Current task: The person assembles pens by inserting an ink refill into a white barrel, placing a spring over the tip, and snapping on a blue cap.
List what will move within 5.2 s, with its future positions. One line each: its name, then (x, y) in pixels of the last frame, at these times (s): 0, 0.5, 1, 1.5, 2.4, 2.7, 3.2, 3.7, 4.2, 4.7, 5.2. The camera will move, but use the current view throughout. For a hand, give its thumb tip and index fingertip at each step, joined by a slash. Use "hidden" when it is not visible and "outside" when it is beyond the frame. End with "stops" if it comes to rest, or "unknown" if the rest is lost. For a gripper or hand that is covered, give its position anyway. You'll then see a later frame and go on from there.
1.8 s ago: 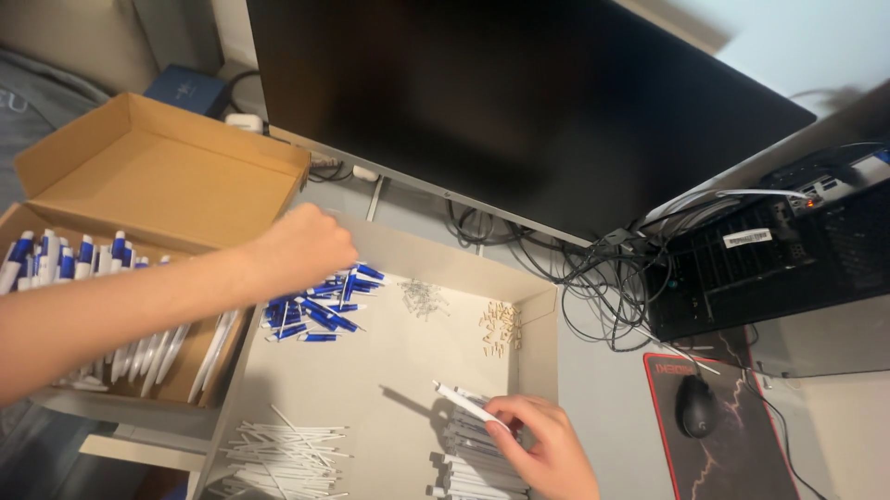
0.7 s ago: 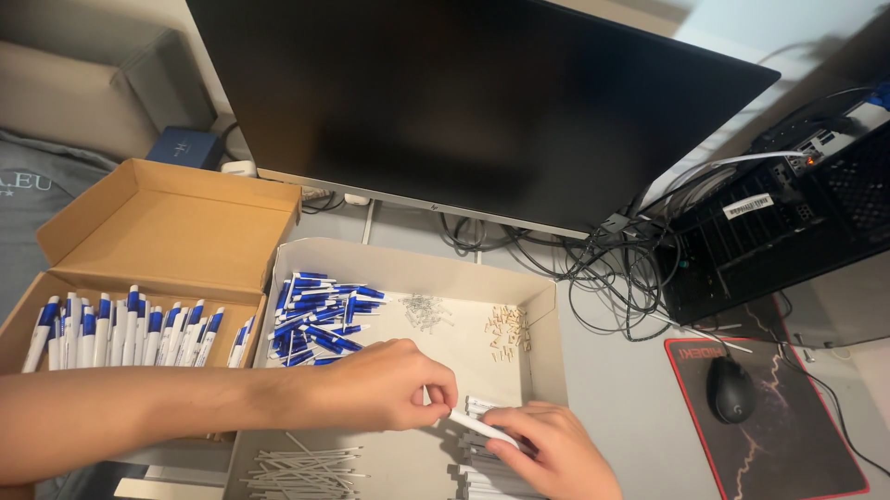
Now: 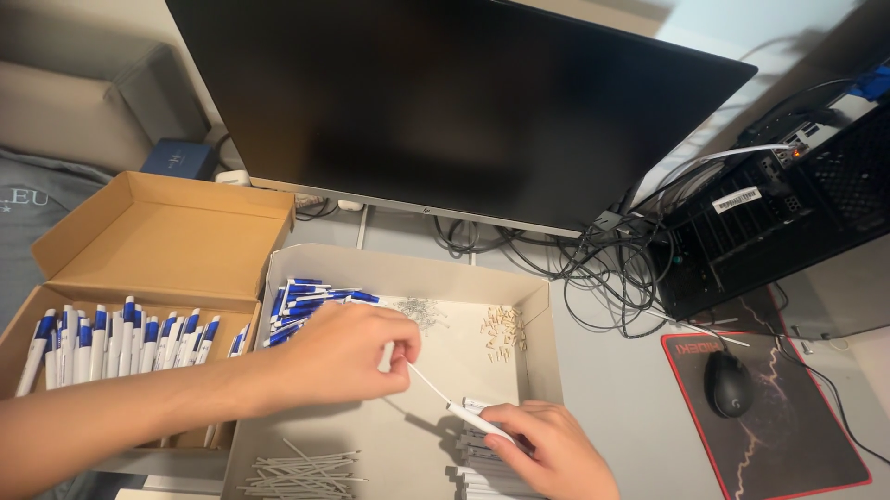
white pen barrel: (484, 425) (486, 427) (498, 420) (499, 433) (507, 450) (504, 448) (492, 452) (493, 446) (492, 449) (490, 451) (496, 444)
thin white ink refill: (430, 383) (382, 327) (376, 328) (445, 403) (351, 431) (306, 451) hidden hidden hidden hidden hidden
left hand: (395, 366)/(398, 370) (339, 321)/(345, 320) (328, 327)/(336, 319) (398, 385)/(406, 391) (321, 399)/(311, 411) (251, 417)/(258, 436) (401, 427)/(410, 420) (444, 450)/(449, 453) (452, 438)/(445, 449) (448, 431)/(448, 445) (448, 422)/(442, 424)
right hand: (487, 436)/(481, 426) (490, 438)/(484, 428) (503, 428)/(498, 426) (498, 433)/(490, 432) (513, 447)/(501, 451) (511, 446)/(494, 448) (500, 448)/(477, 451) (496, 444)/(478, 446) (493, 445)/(476, 448) (493, 449)/(475, 449) (496, 446)/(482, 439)

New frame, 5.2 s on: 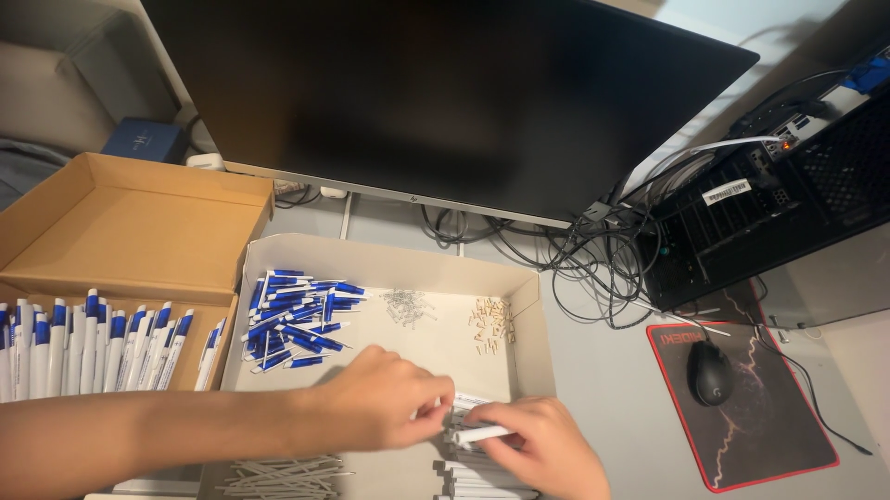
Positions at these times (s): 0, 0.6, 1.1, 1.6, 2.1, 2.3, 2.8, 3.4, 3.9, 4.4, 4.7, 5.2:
white pen barrel: (485, 433) (481, 481) hidden hidden hidden hidden hidden hidden hidden hidden hidden hidden
small metal spring: hidden hidden hidden hidden hidden hidden hidden (413, 292) (428, 315) (418, 321) (421, 318) hidden
left hand: (437, 413)/(431, 415) (394, 292)/(386, 299) (391, 290)/(388, 294) (386, 293)/(386, 295) (375, 287)/(377, 297) (376, 285)/(379, 293) (381, 286)/(379, 296) (413, 297)/(401, 289) (413, 307)/(406, 311) (405, 318)/(401, 326) (398, 321)/(404, 329) (321, 326)/(339, 340)
right hand: (485, 436)/(471, 429) (483, 485)/(491, 474) outside/(492, 488) (478, 489)/(489, 482) (479, 486)/(486, 481) (479, 485)/(486, 480) (479, 481)/(487, 479) (477, 481)/(477, 467) (454, 339)/(456, 321) (439, 322)/(427, 325) (440, 321)/(430, 320) (400, 296)/(397, 288)

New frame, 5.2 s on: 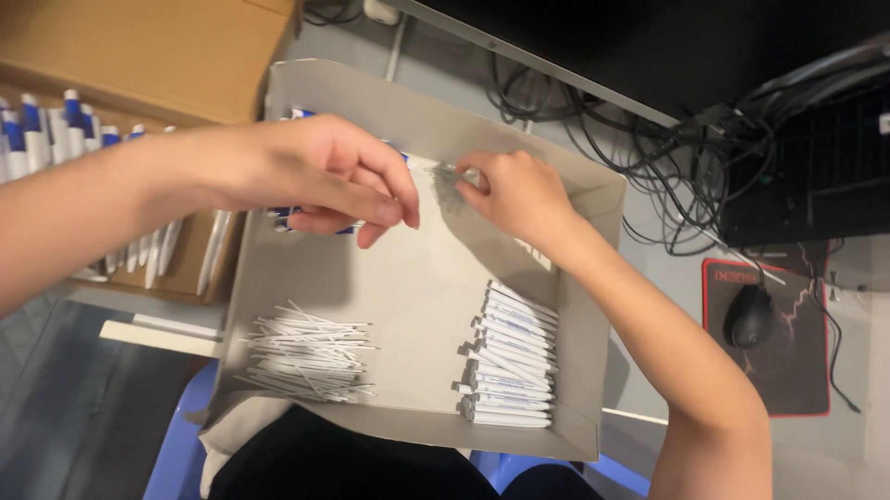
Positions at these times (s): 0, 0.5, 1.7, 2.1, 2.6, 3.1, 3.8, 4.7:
white pen with blue cap: (180, 195) (180, 195) (140, 196) (124, 160) (266, 233) (432, 299) (437, 323) (453, 328)
left hand: (392, 215)/(408, 235) (99, 167)/(121, 162) (154, 156)/(139, 154) (109, 142)/(120, 141) (207, 205)/(235, 191) (393, 290)/(407, 278) (409, 316)/(415, 310) (399, 324)/(401, 306)
right hand: (466, 184)/(461, 173) (496, 279)/(492, 276) (465, 366)/(458, 355) (466, 362)/(460, 347) (470, 368)/(464, 338) (482, 368)/(481, 336) (483, 349)/(484, 349) (502, 341)/(511, 353)

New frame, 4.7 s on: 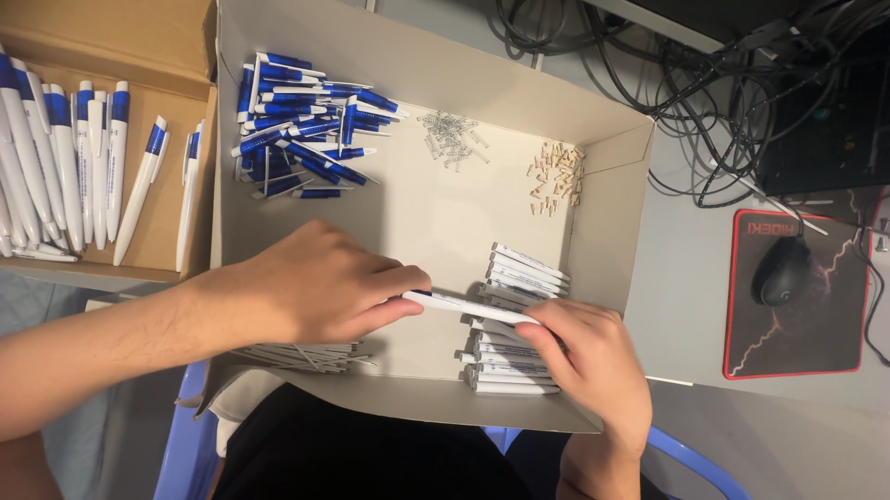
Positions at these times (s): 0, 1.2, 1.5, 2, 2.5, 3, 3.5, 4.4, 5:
white pen with blue cap: (470, 307) (468, 318) (473, 319) (476, 311) (481, 299) (484, 310) (478, 283) (462, 322) (466, 325)
left hand: (412, 309)/(413, 288) (415, 312)/(391, 319) (420, 304)/(393, 339) (438, 287)/(403, 331) (445, 269)/(417, 312) (470, 315)/(402, 292) (440, 261)/(429, 277) (403, 324)/(407, 308) (407, 340)/(426, 304)
right hand: (524, 322)/(534, 333) (522, 331)/(530, 334) (529, 329)/(532, 337) (537, 319)/(548, 342) (554, 310)/(550, 334) (514, 331)/(506, 349) (521, 303)/(518, 306) (506, 337)/(501, 331) (510, 341)/(505, 334)

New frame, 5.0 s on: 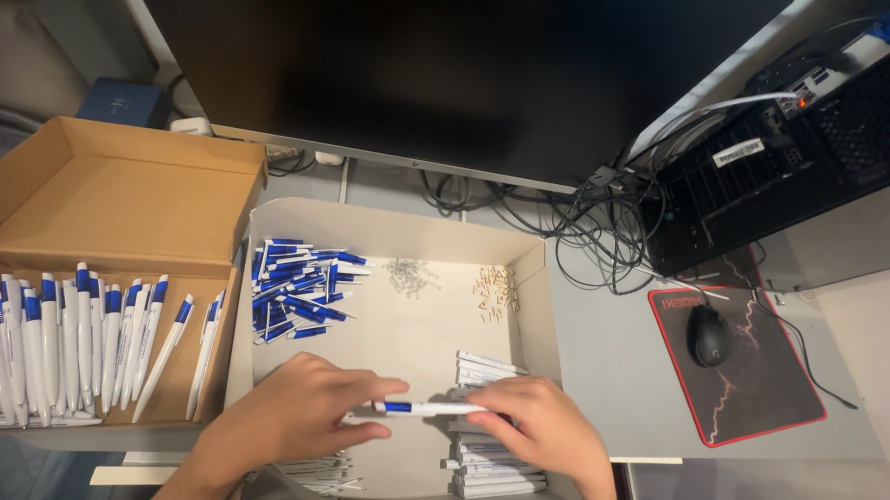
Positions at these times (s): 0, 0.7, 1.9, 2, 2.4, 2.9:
left hand: (386, 430)/(399, 395) (389, 415)/(346, 427) (388, 432)/(359, 422) (385, 421)/(349, 422) (388, 417)/(347, 427) (381, 420)/(388, 402)

